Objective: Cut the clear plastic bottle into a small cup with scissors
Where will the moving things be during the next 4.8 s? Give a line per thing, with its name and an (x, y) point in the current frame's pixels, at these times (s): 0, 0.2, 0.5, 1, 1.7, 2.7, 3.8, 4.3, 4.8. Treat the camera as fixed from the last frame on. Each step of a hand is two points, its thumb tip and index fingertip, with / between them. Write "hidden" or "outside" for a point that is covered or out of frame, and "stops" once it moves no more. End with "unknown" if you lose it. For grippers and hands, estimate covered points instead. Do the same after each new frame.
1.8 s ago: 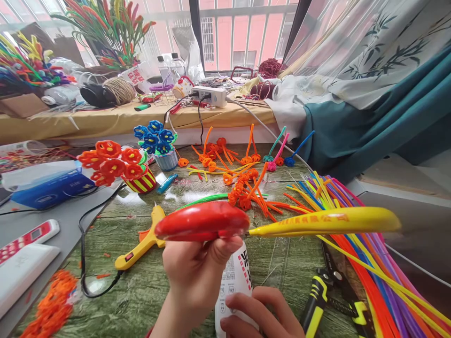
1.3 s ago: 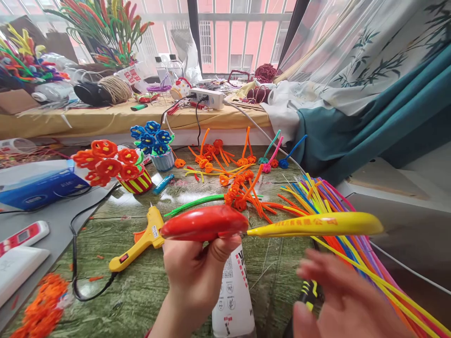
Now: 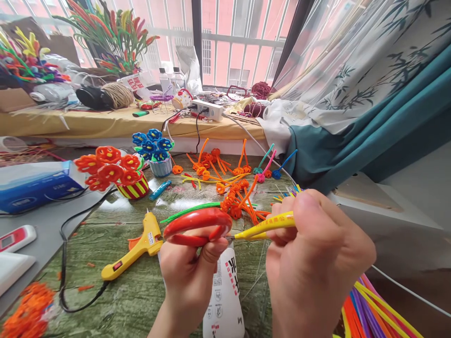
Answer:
left hand: (221, 236)/(229, 238) (221, 238)/(228, 237) (224, 237)/(231, 236) (221, 237)/(227, 235) (224, 238)/(232, 237) (234, 240)/(239, 238) (240, 245)/(246, 236) (238, 238)/(246, 239) (232, 242)/(241, 238)
right hand: (291, 198)/(301, 250) (289, 201)/(292, 248) (289, 199)/(288, 242) (285, 199)/(296, 246) (289, 199)/(303, 247) (298, 197)/(312, 246) (298, 199)/(308, 250) stops

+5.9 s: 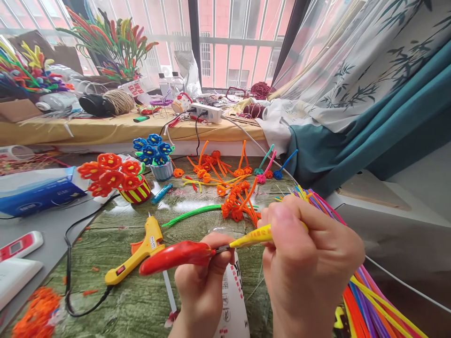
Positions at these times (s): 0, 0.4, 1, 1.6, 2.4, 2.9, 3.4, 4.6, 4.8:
right hand: (271, 202)/(298, 266) (276, 200)/(301, 262) (267, 197)/(291, 256) (266, 202)/(285, 257) (266, 201)/(287, 255) (270, 202)/(292, 257) (269, 203)/(291, 256) (293, 209)/(278, 239) (289, 202)/(283, 244)

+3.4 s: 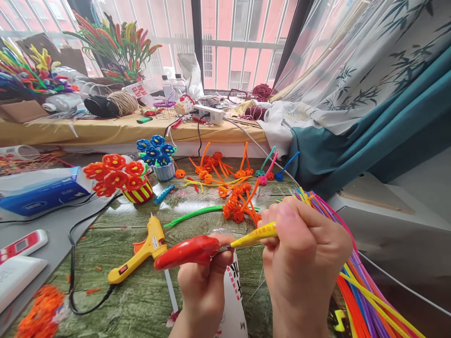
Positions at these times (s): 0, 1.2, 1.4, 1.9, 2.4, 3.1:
scissors with red and yellow handles: (225, 247) (227, 249) (226, 250) (231, 249) (242, 253) (238, 252)
left hand: (225, 248)/(237, 247) (231, 248)/(241, 245) (231, 247)/(238, 243) (231, 247)/(240, 246) (238, 250)/(249, 253) (239, 248)/(250, 253)
right hand: (272, 203)/(293, 256) (296, 209)/(281, 239) (292, 203)/(285, 244) (293, 200)/(297, 251) (320, 210)/(310, 256) (310, 214)/(301, 255)

